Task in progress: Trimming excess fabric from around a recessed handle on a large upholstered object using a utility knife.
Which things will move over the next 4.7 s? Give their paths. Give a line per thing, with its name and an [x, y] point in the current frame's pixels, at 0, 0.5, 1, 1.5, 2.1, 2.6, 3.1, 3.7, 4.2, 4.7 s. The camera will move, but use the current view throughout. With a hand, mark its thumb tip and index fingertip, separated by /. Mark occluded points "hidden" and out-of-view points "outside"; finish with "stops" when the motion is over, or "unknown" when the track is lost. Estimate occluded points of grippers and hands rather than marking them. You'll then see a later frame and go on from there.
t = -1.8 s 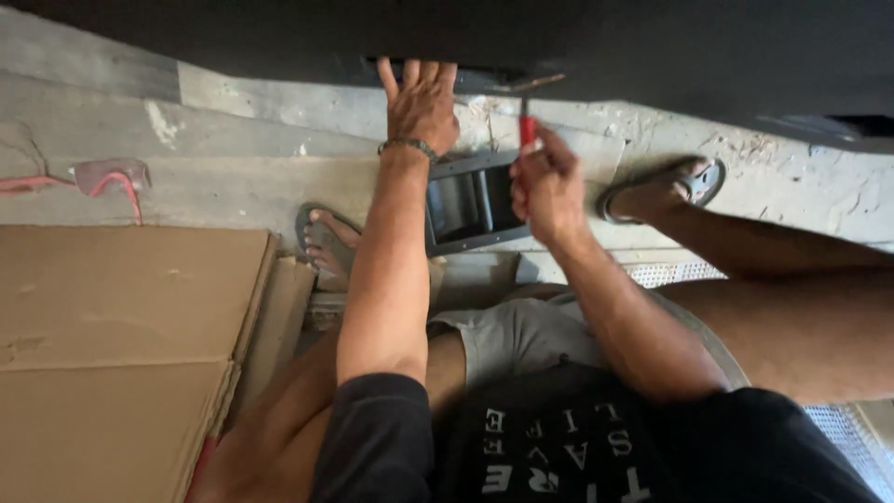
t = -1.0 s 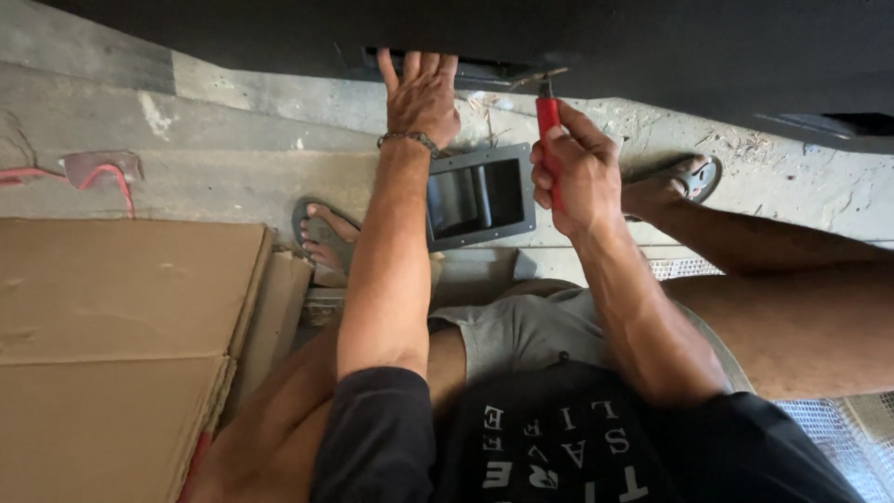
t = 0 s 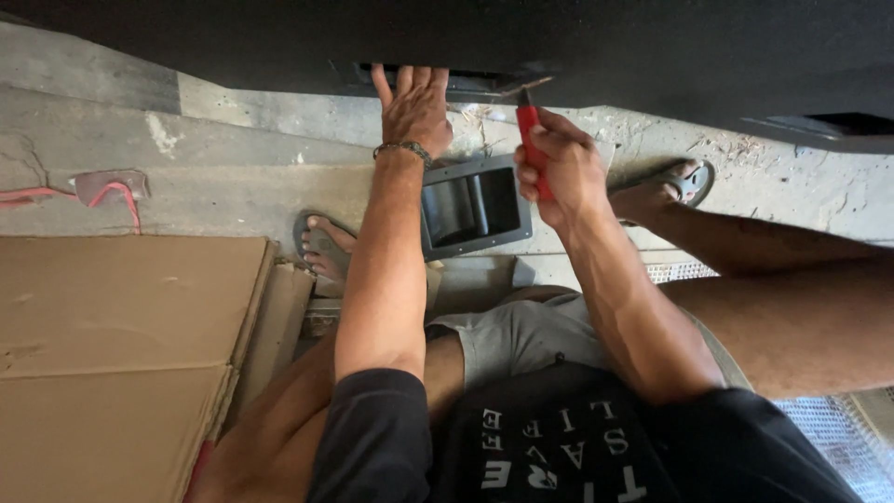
red utility knife: [535, 147] [518, 153] [516, 139] [548, 143] [509, 149] [514, 140] [548, 161] [513, 142] [530, 146] [521, 169]
right hand: [540, 129]/[529, 107] [523, 140]/[512, 122] [522, 126]/[512, 110] [556, 127]/[548, 100] [517, 136]/[505, 117] [522, 128]/[513, 110] [553, 149]/[544, 118] [520, 128]/[507, 113] [538, 137]/[530, 108] [526, 154]/[516, 138]

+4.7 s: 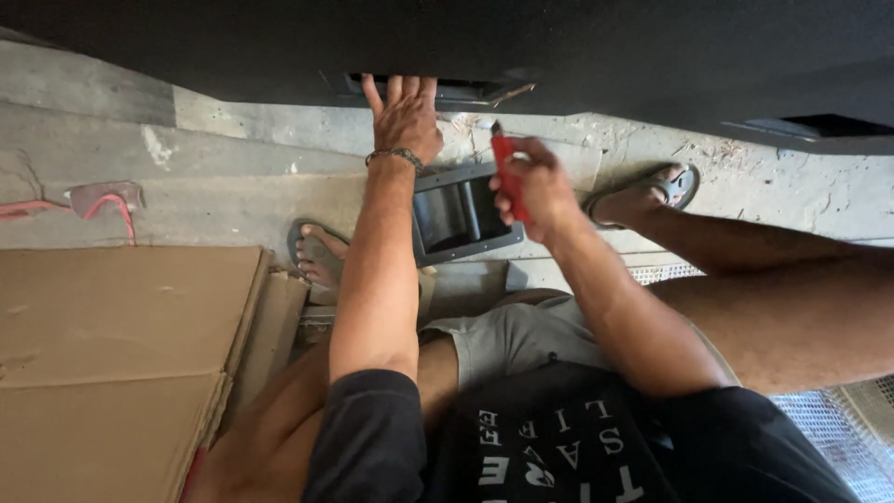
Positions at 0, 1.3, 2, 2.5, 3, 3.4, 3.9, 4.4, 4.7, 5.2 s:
red utility knife: [508, 173] [519, 153] [520, 144] [519, 138] [498, 145] [512, 138] [494, 146] [509, 144] [508, 140] [507, 134]
left hand: [422, 125]/[427, 63] [425, 124]/[432, 70] [419, 126]/[428, 71] [418, 125]/[429, 69] [423, 128]/[433, 67] [422, 130]/[429, 71] [432, 123]/[435, 73] [423, 127]/[428, 82] [420, 129]/[427, 64] [420, 126]/[430, 78]
right hand: [512, 158]/[503, 143] [530, 128]/[516, 117] [501, 156]/[510, 139] [499, 145]/[514, 120] [487, 162]/[489, 146] [494, 143]/[504, 124] [479, 161]/[480, 136] [491, 152]/[497, 136] [492, 150]/[498, 133] [491, 142]/[494, 125]

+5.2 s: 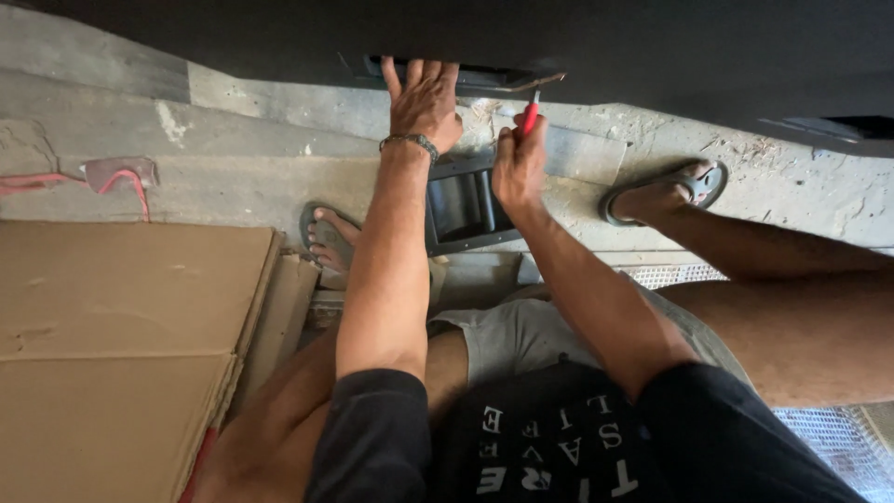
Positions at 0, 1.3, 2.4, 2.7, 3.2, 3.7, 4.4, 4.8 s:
red utility knife: [527, 126] [514, 120] [492, 134] [497, 138] [492, 135] [496, 130] [504, 166] [520, 169]
left hand: [438, 114]/[450, 65] [447, 110]/[467, 71] [450, 109]/[465, 75] [453, 114]/[465, 76] [454, 114]/[464, 84] [460, 118]/[458, 89] [452, 108]/[463, 74] [457, 93]/[458, 65]
right hand: [509, 133]/[514, 116] [492, 109]/[516, 103] [485, 113]/[486, 116] [503, 122]/[500, 110] [509, 112]/[498, 107] [518, 105]/[510, 96] [502, 162]/[504, 147] [542, 147]/[505, 144]

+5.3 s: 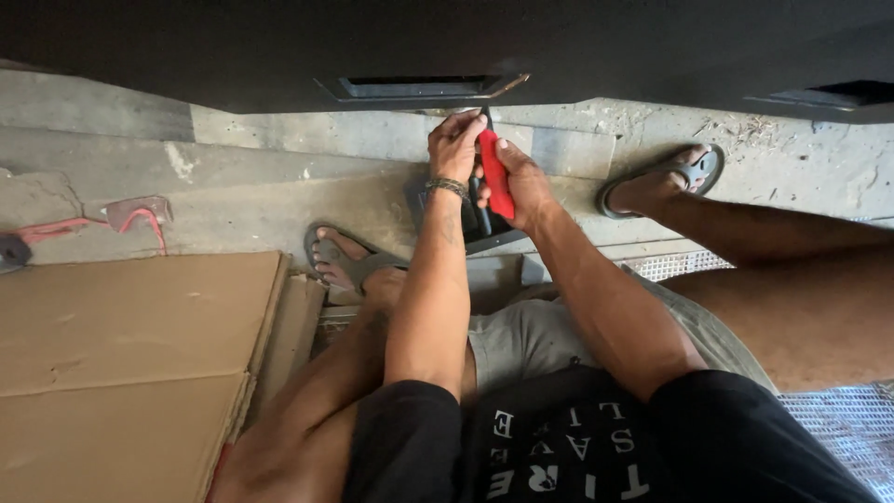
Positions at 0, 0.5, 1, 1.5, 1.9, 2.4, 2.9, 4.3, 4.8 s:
red utility knife: [494, 166] [500, 162] [504, 155] [487, 166] [493, 159] [505, 155] [496, 170] [521, 151] [525, 148]
left hand: [483, 116]/[477, 113] [491, 111]/[485, 109] [490, 95]/[491, 94] [476, 116]/[469, 113] [484, 111]/[478, 105] [494, 88]/[495, 86] [482, 101]/[481, 94] [496, 94]/[494, 82] [502, 93]/[499, 75]
right hand: [505, 137]/[484, 147] [509, 132]/[492, 138] [514, 123]/[497, 132] [494, 140]/[479, 151] [498, 133]/[486, 143] [512, 123]/[496, 131] [497, 147]/[485, 153] [513, 147]/[495, 129] [512, 143]/[497, 114]

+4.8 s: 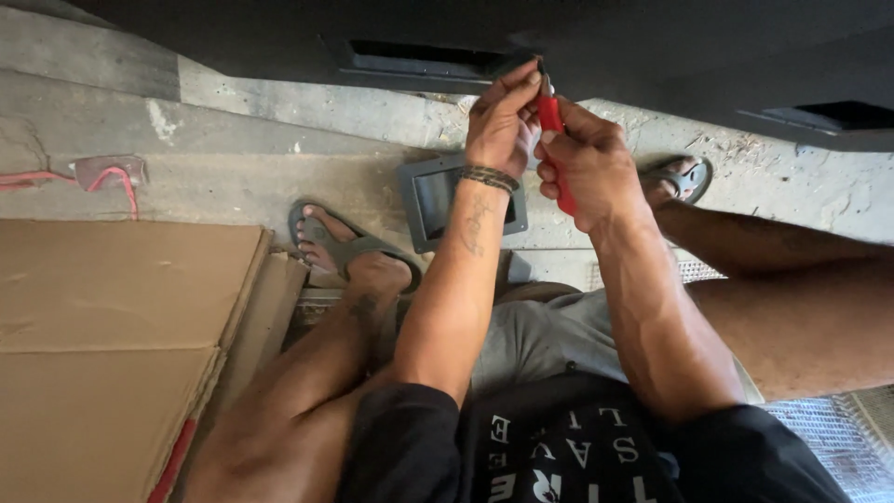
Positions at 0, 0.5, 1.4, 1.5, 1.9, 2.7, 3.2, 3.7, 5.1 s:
red utility knife: [555, 142] [563, 136] [560, 142] [559, 143] [561, 142] [574, 134] [565, 141] [577, 141] [588, 165]
right hand: [548, 136]/[534, 104] [541, 129]/[524, 107] [555, 132]/[548, 108] [551, 130]/[545, 109] [541, 129]/[538, 110] [558, 130]/[556, 108] [556, 122]/[546, 103] [552, 128]/[546, 113] [588, 175]/[588, 148]

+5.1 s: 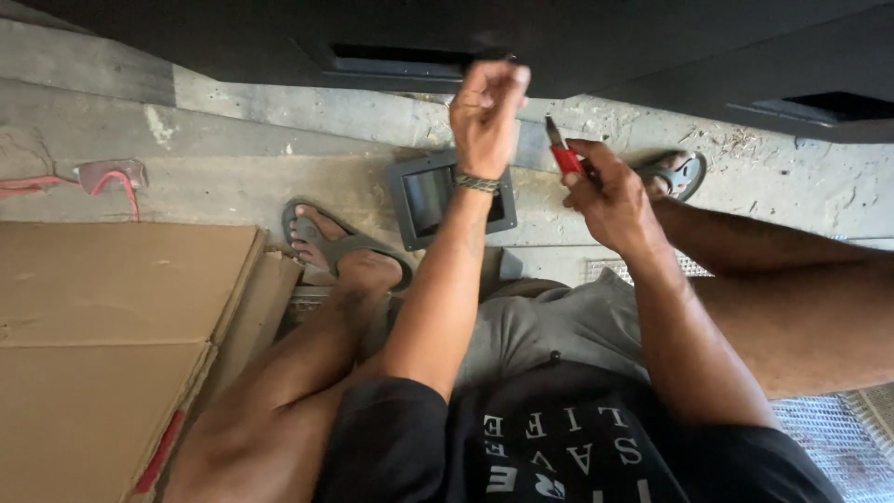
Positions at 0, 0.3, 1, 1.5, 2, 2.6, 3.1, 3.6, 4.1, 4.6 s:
red utility knife: [571, 165] [525, 138] [527, 112] [533, 112] [537, 117] [529, 117] [527, 116] [525, 114] [534, 111] hidden
left hand: [523, 79]/[519, 75] [474, 94]/[481, 88] [498, 85]/[498, 77] [508, 87]/[508, 78] [515, 93]/[511, 83] [508, 92]/[505, 85] [524, 85]/[518, 81] [512, 87]/[508, 84] [525, 79]/[519, 77] [525, 95]/[510, 109]
right hand: [571, 175]/[571, 149] [512, 152]/[518, 125] [516, 119]/[519, 96] [526, 119]/[526, 92] [534, 124]/[539, 89] [525, 121]/[532, 94] [534, 113]/[505, 111] [527, 119]/[531, 95] [533, 113]/[515, 106] [521, 124]/[510, 115]

